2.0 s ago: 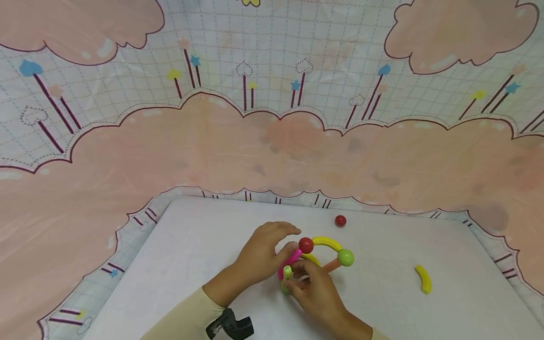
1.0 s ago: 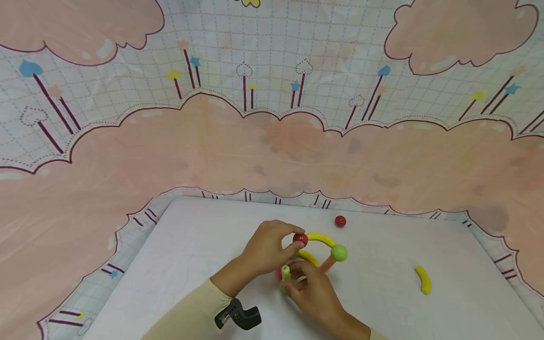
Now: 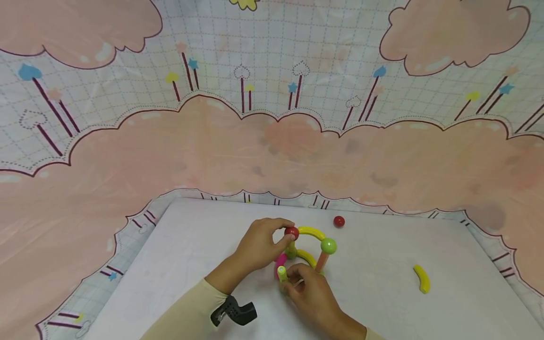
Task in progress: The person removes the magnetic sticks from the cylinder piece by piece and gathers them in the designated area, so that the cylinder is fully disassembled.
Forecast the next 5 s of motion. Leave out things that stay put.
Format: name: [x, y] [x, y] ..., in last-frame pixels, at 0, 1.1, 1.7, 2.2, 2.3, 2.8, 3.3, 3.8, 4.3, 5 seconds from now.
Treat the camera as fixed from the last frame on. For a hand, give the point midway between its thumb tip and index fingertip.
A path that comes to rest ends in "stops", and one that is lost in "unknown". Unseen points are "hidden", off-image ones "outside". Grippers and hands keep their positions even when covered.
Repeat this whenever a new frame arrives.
light green straight magnetic stick: [282, 275] [292, 271] [291, 271] [291, 271] [291, 271] [290, 271] [291, 271] [292, 271] [293, 271] [323, 271]
left hand: [288, 231] [291, 225] [283, 227] [270, 269] [273, 275] [285, 281] stops
right hand: [277, 280] [282, 276] [282, 276] [282, 276] [282, 275] [282, 276] [282, 276] [283, 275] [284, 276] [318, 277]

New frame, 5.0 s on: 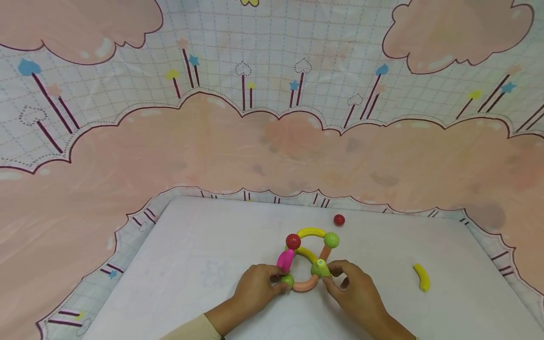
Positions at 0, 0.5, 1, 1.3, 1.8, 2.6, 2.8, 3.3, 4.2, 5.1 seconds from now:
light green straight magnetic stick: [324, 269] [353, 269] [384, 266] [403, 267] [422, 271] [449, 283] [450, 284] [453, 288] stops
right hand: [319, 275] [349, 274] [381, 271] [400, 270] [420, 275] [448, 288] [451, 290] [450, 293] [435, 275] [343, 264]

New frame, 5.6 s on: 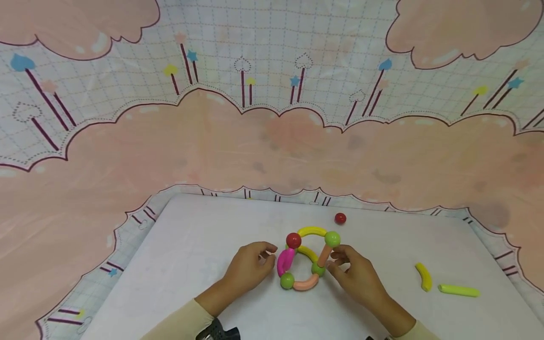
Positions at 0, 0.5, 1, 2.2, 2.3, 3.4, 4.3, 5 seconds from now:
pink curved magnetic stick: [287, 259] [287, 259] [287, 259] [312, 266] [309, 268] [301, 267] [287, 252] [296, 259]
left hand: [270, 253] [279, 243] [279, 246] [271, 257] [274, 255] [290, 256] [278, 246] [283, 254]
right hand: [324, 257] [313, 273] [312, 273] [320, 265] [319, 266] [305, 261] [311, 250] [309, 248]

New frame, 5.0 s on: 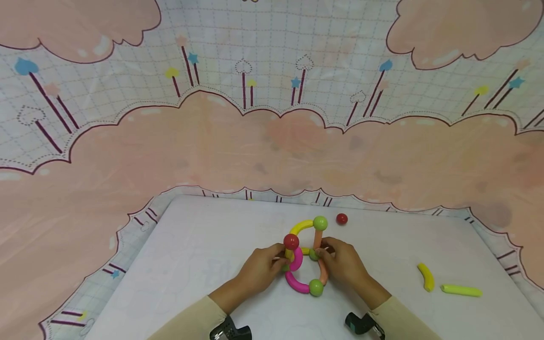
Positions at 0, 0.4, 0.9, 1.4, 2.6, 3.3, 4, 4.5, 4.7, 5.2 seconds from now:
pink curved magnetic stick: [298, 260] [297, 260] [298, 262] [297, 261] [316, 258] [337, 261] [374, 265] [398, 265] [403, 265] [411, 272]
right hand: [310, 248] [312, 249] [309, 248] [291, 256] [308, 257] [333, 253] [367, 257] [390, 256] [395, 256] [402, 261]

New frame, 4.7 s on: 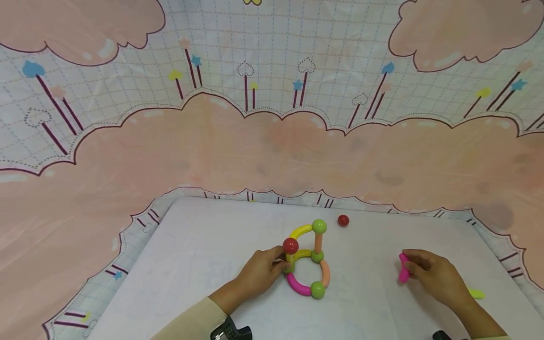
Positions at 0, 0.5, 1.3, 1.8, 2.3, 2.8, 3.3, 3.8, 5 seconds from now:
pink curved magnetic stick: [405, 267] [412, 274] [413, 274] [416, 275] [421, 278] stops
left hand: [286, 261] [286, 261] [286, 261] [286, 260] [286, 260] [287, 260] [288, 260] [288, 264] [291, 273]
right hand: [397, 258] [404, 263] [404, 271] [406, 277] [410, 280] [386, 264] [325, 275] [316, 292] [310, 248]

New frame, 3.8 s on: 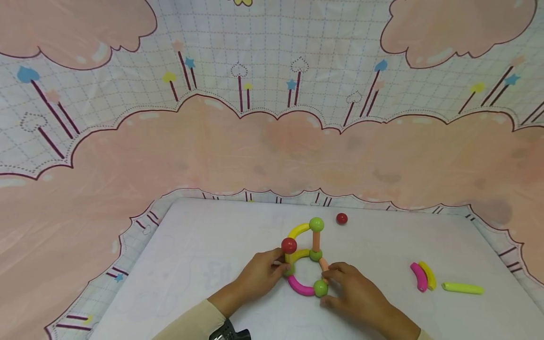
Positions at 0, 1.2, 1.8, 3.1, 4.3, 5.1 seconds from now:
left hand: [286, 263] [289, 272] [290, 271] [289, 241] stops
right hand: [315, 290] [308, 247] [310, 245] [286, 256] stops

